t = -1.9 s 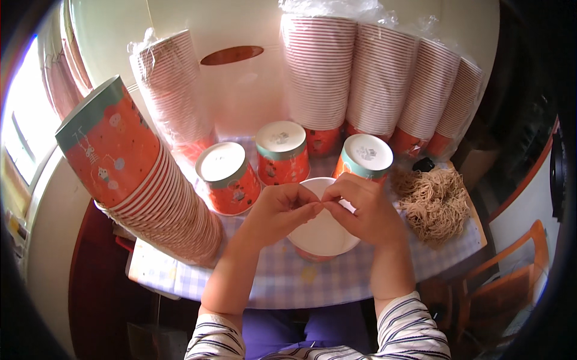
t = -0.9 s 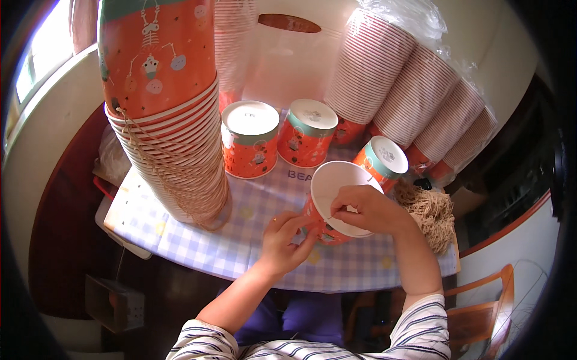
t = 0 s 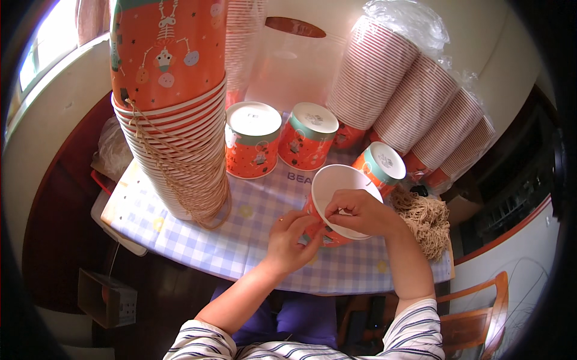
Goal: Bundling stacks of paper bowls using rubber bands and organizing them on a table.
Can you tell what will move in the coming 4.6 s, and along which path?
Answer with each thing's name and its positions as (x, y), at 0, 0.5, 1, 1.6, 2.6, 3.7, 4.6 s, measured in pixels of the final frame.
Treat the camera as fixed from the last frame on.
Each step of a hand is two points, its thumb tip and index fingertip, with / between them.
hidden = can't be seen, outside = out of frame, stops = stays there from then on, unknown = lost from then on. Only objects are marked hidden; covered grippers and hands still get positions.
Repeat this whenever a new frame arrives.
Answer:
orange paper bowl with white interior: (343, 205) (343, 205) (344, 206) (343, 206) (351, 193) (356, 189) (360, 189)
piece of tan twine: (325, 219) (327, 217) (325, 218) (324, 222) (343, 213) (337, 197) (345, 206)
left hand: (320, 232)/(317, 220) (321, 232)/(316, 220) (320, 231)/(316, 219) (308, 229)/(308, 227) (332, 192)/(334, 195) (323, 197)/(324, 187) (333, 204)/(339, 198)
right hand: (333, 221)/(330, 217) (333, 220)/(330, 216) (330, 222)/(328, 218) (339, 225)/(330, 205) (354, 217)/(350, 201) (356, 210)/(353, 199) (357, 217)/(354, 208)

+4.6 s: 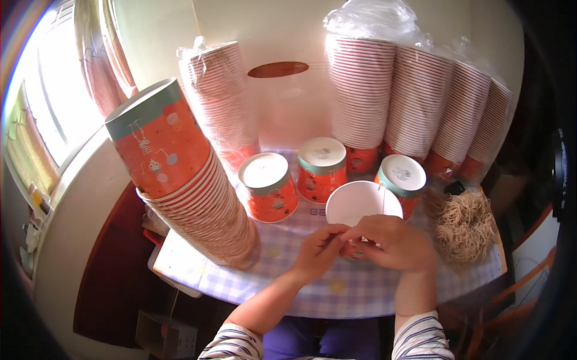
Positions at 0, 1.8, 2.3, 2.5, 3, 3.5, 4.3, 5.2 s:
piece of tan twine: (350, 236) (348, 222) (351, 226) (351, 226) (352, 224) (340, 226) (334, 227) (347, 227)
left hand: (342, 235)/(349, 227) (331, 236)/(333, 232) (336, 241)/(338, 235) (337, 240)/(338, 234) (337, 238)/(339, 233) (323, 236)/(325, 233) (320, 237)/(322, 234) (337, 235)/(342, 235)
right hand: (356, 247)/(350, 240) (382, 256)/(376, 239) (414, 277)/(417, 261) (383, 302)/(389, 269) (404, 298)/(410, 273) (351, 307)/(366, 276) outside/(311, 332) (347, 256)/(343, 242)

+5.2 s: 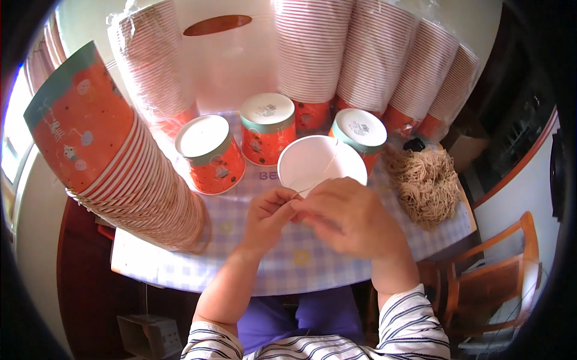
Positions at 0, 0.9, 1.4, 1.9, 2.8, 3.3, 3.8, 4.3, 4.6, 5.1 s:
left hand: (295, 201)/(300, 199) (292, 199)/(295, 197) (286, 194)/(290, 192) (295, 201)/(298, 198) (286, 198)/(289, 195) (295, 198)/(299, 198) stops
right hand: (312, 226)/(304, 210) outside/(276, 359) (201, 330)/(165, 306) (264, 343)/(261, 316) outside/(179, 355) outside/(194, 330) (324, 283)/(318, 273) (317, 205)/(315, 192) (314, 208)/(322, 202) (320, 208)/(317, 199)

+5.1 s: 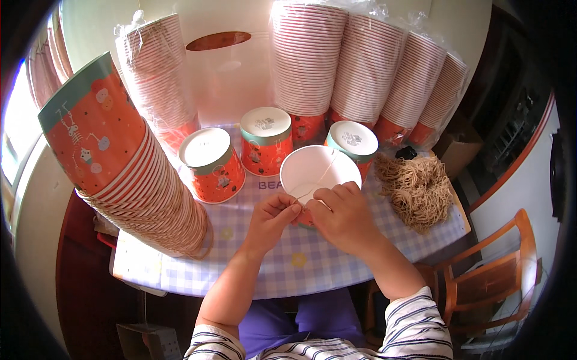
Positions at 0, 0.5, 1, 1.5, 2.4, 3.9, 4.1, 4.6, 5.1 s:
left hand: (296, 206)/(298, 207) (302, 219)/(302, 213) (289, 217)/(291, 213) (298, 219)/(293, 214) (299, 218)/(295, 213) (298, 220)/(298, 218) (301, 222)/(301, 220) (297, 217)/(298, 216) (306, 218)/(304, 209)
right hand: (317, 214)/(315, 206) (317, 228)/(317, 224) (314, 222)/(315, 217) (307, 221)/(306, 210) (313, 211)/(308, 214) (313, 207)/(304, 209) (312, 208)/(305, 212) (313, 213)/(310, 212) (310, 215)/(305, 214)

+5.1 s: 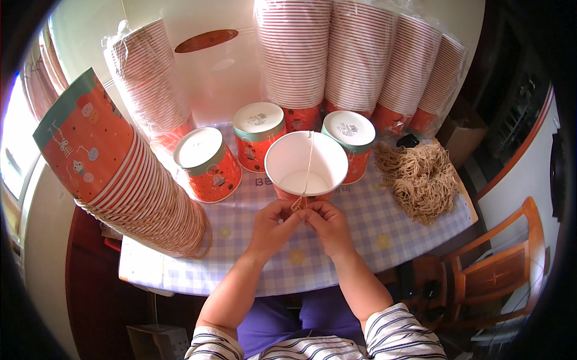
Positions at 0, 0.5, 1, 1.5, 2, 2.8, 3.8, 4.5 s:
left hand: (302, 214)/(300, 204) (295, 211)/(293, 208) (294, 212)/(294, 206) (299, 213)/(298, 207) (288, 208)/(290, 208) (291, 208)/(291, 209) (288, 212)/(290, 209) (295, 220)/(296, 214)

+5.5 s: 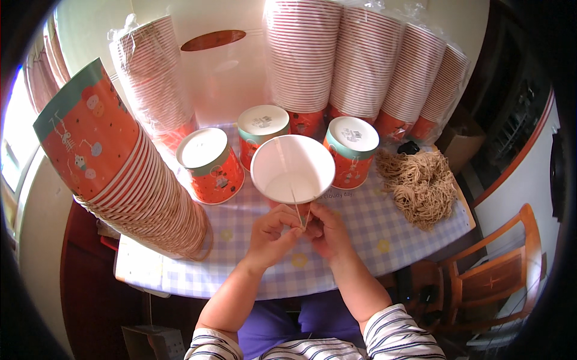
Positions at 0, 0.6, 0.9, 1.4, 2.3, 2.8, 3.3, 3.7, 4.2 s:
piece of tan twine: (297, 205) (288, 194) (292, 197) (304, 198) (307, 194) stops
left hand: (301, 230)/(301, 228) (287, 215)/(291, 215) (294, 219)/(297, 218) (294, 212)/(300, 203) (303, 209)/(314, 190) (302, 206)/(313, 191) (303, 206)/(314, 189) (302, 204)/(312, 188) (298, 204)/(305, 186)
right hand: (314, 204)/(310, 209) (316, 197)/(311, 205) (312, 201)/(305, 206) (308, 203)/(301, 206) (303, 209)/(299, 211) (304, 209)/(301, 212) (306, 208)/(302, 213) stops

